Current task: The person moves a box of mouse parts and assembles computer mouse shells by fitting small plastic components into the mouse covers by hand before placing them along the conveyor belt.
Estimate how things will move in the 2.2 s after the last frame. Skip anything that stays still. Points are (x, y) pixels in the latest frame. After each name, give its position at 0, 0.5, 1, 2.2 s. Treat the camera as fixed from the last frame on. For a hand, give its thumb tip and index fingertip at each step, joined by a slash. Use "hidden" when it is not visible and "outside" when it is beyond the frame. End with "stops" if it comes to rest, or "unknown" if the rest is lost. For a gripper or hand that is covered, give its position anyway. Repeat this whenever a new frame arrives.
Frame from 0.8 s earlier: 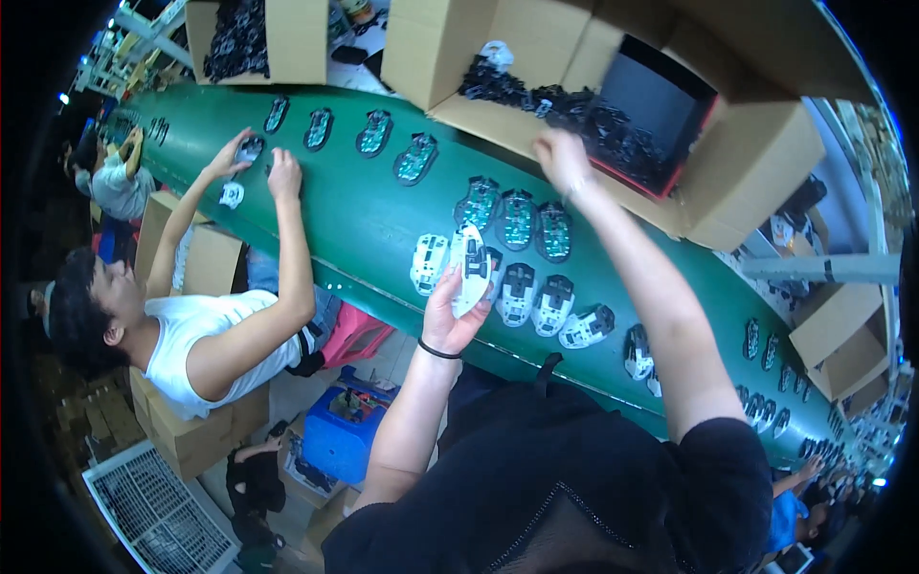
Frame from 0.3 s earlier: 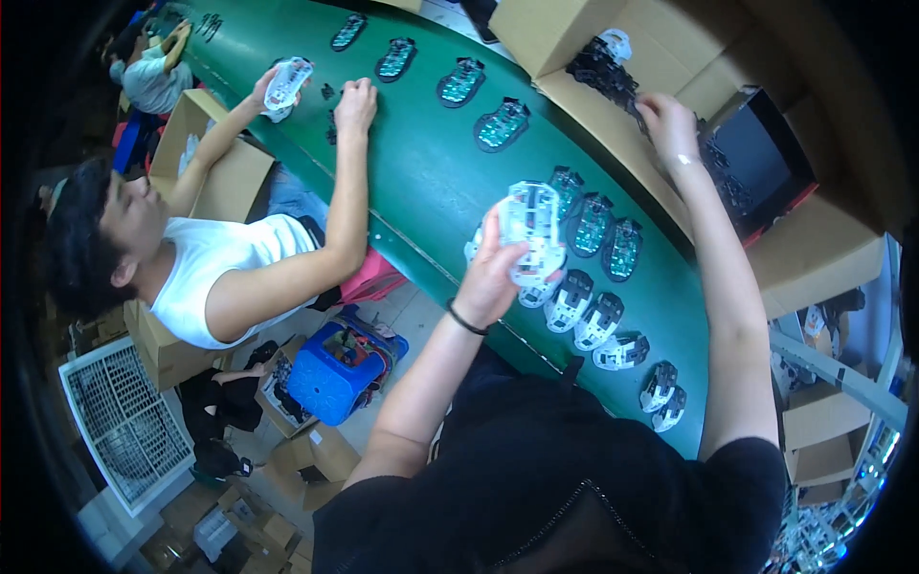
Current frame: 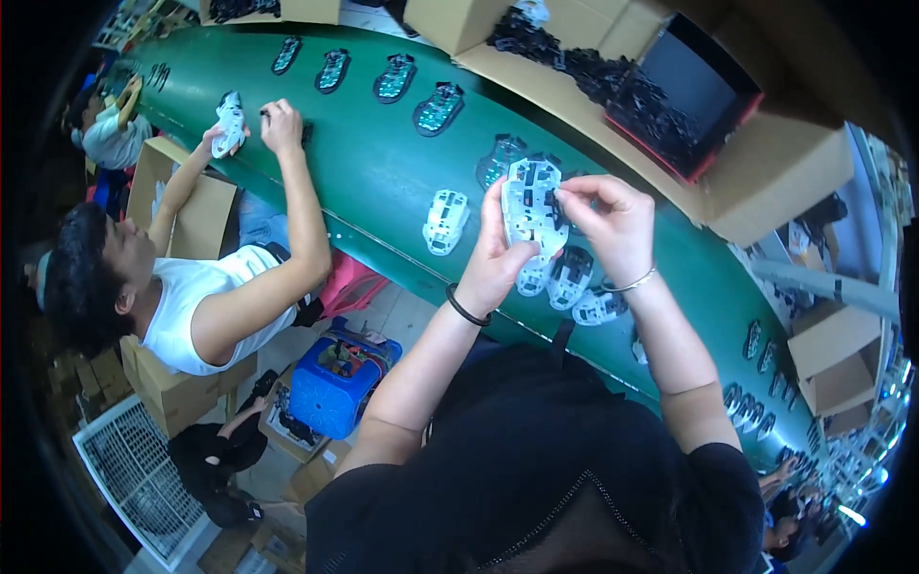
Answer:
white mouse top shell: (534, 210) (562, 238) (550, 257) (683, 358)
small black plastic component: (557, 194) (556, 246) (548, 253) hidden
left hand: (536, 248)/(517, 176) (560, 269)/(536, 209) (539, 277)/(534, 218) (595, 300)/(602, 272)
right hand: (563, 197)/(566, 187) (573, 249)/(578, 241) (567, 270)/(585, 235) (673, 363)/(694, 348)

